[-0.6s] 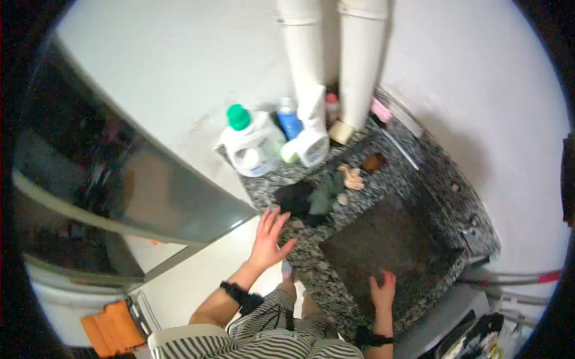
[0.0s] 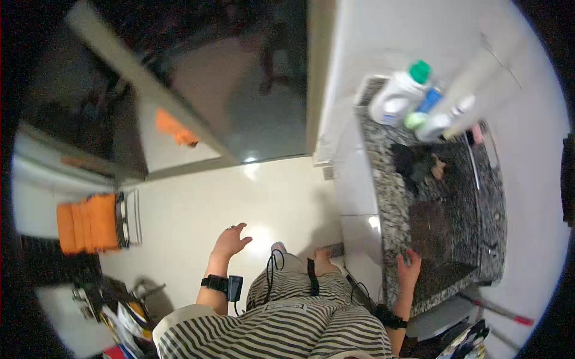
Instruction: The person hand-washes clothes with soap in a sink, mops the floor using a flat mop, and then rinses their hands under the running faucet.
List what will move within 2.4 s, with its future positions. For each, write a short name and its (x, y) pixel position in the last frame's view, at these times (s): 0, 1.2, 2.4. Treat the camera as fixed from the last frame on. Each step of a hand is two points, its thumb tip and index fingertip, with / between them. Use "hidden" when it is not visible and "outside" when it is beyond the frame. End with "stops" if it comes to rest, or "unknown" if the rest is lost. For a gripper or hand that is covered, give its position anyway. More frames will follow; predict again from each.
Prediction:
left hand: (252, 239)/(243, 225) (241, 307)/(237, 309) (138, 294)/(140, 296)
right hand: (400, 256)/(409, 250) (227, 215)/(224, 204) (124, 220)/(125, 213)

